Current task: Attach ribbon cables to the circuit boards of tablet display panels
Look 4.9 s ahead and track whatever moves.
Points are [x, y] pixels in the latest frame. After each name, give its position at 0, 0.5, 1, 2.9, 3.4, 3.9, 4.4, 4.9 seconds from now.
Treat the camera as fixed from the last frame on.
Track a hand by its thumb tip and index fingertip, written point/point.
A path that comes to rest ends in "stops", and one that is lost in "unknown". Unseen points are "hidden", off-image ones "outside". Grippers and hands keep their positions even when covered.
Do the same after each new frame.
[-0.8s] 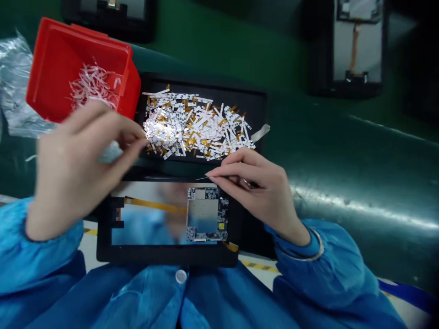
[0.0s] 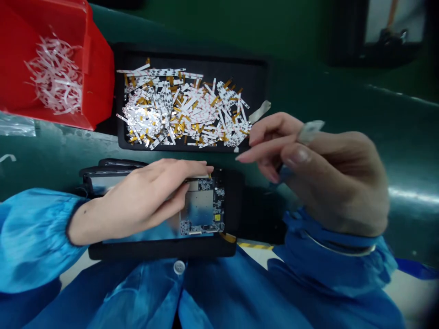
tablet display panel on black pad: [161, 210] [159, 211] [159, 210] [158, 202] [153, 191] [152, 192] [150, 190] [150, 189]
metal tweezers: [299, 146] [256, 144] [266, 139] [294, 200] [249, 260] [229, 266] [226, 268] [222, 262]
left hand: [188, 189]/[206, 170] [196, 191]/[210, 174] [218, 185]/[220, 179] [194, 199]/[208, 191] [224, 227]/[217, 222] [205, 224]/[198, 225] [211, 240]/[207, 230] [209, 233]/[205, 228]
right hand: [268, 149]/[239, 163] [229, 161]/[247, 143] [230, 159]/[256, 145] [245, 194]/[254, 178] [226, 240]/[227, 244] [223, 245]/[213, 251] [221, 241]/[216, 247] [218, 238]/[215, 240]

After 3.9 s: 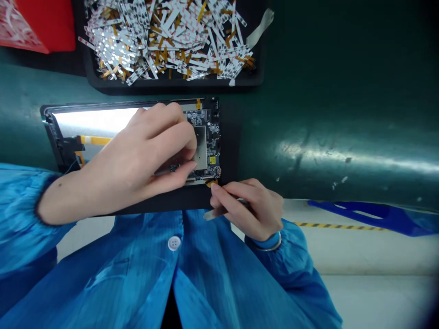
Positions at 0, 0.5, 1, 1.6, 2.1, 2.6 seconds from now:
metal tweezers: [225, 209] [222, 212] [217, 205] stops
left hand: [194, 158]/[185, 159] [202, 178]/[197, 169] [199, 170]/[196, 168] [193, 176]/[197, 177] stops
right hand: [218, 191]/[207, 196] [216, 187]/[210, 192] [212, 184]/[208, 185] stops

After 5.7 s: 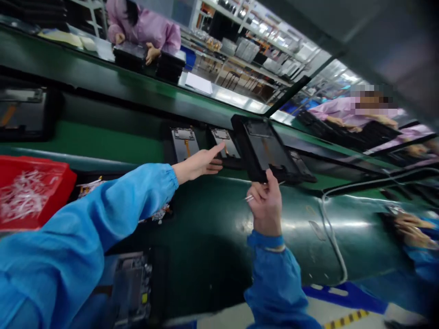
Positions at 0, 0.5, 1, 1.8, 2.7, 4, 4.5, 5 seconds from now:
tablet display panel on black pad: [266, 149] [85, 282] [90, 308] [90, 308] [90, 308] [95, 302] [95, 300] [103, 299]
metal tweezers: [259, 194] [202, 205] [139, 218] [142, 268] hidden [150, 228] [166, 223] [161, 219]
small white ribbon cable with orange tab: hidden hidden [127, 221] [127, 241] [129, 248] [131, 243] [136, 245] [142, 243]
left hand: [223, 144]/[223, 154] [115, 238]/[112, 232] [124, 231]/[123, 236] [126, 247]/[120, 260] unknown

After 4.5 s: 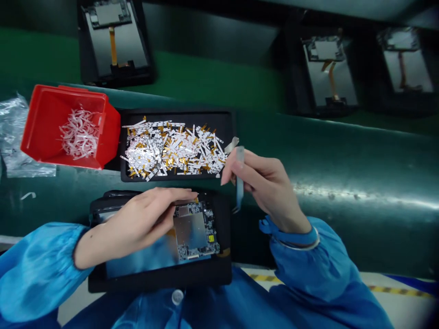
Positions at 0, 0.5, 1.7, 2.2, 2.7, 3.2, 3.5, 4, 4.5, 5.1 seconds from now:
tablet display panel on black pad: [159, 238] [165, 238] [162, 236] [161, 234] [159, 234] [159, 233] [159, 232] [160, 230] [154, 226] [153, 230]
metal tweezers: [239, 181] [226, 174] [225, 172] [228, 173] [232, 173] [230, 174] [232, 175] [260, 174] [257, 264] [250, 272]
left hand: [175, 210]/[193, 196] [197, 196]/[196, 198] [196, 221]/[197, 194] [185, 231]/[193, 205] [183, 228]/[194, 210] [183, 227]/[195, 208] [186, 226]/[195, 207] [188, 228]/[198, 208] [205, 251]/[199, 238] [195, 242]/[189, 243]
right hand: [230, 161]/[225, 182] [217, 161]/[221, 172] [211, 176]/[222, 170] [212, 180]/[227, 169] [212, 180]/[230, 170] [212, 179]/[231, 173] [211, 183]/[230, 174] [238, 172]/[254, 172] [229, 258]/[235, 257] [225, 259]/[231, 263]

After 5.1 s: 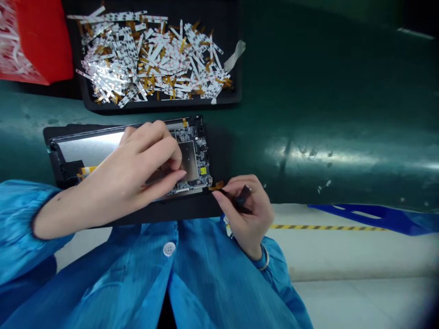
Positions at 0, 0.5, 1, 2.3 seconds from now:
metal tweezers: [241, 198] [238, 205] [224, 227] [217, 215]
left hand: [180, 168]/[173, 171] [174, 167]/[166, 169] [176, 167]/[169, 167] [182, 194]/[196, 188]
right hand: [215, 192]/[221, 193] [213, 193]/[215, 192] [208, 200]/[200, 198] [203, 192]/[200, 192]

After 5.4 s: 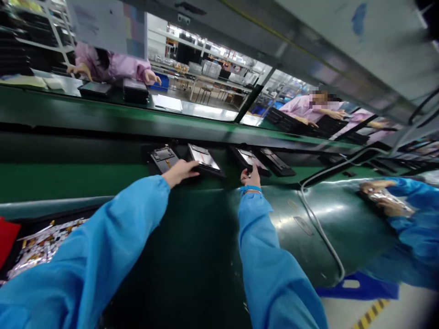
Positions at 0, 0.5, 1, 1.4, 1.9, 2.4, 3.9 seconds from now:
tablet display panel on black pad: [204, 160] [203, 170] stops
tablet display panel on black pad: [250, 161] [236, 167] outside outside outside stops
metal tweezers: hidden [233, 218] [158, 233] [93, 246] [98, 258] [90, 251] [111, 309]
small white ribbon cable with orange tab: hidden hidden hidden hidden [76, 263] [73, 257] [89, 299]
left hand: [203, 164]/[200, 166] [194, 165]/[200, 173] [35, 320]/[43, 300] outside/[86, 309] [72, 269]/[69, 270] [66, 261]/[64, 272] unknown
right hand: [251, 159]/[249, 162] [241, 187]/[241, 197] [124, 252]/[125, 258] [84, 257]/[89, 256] [73, 276]/[93, 270] [51, 272]/[82, 249] [116, 292]/[92, 295]

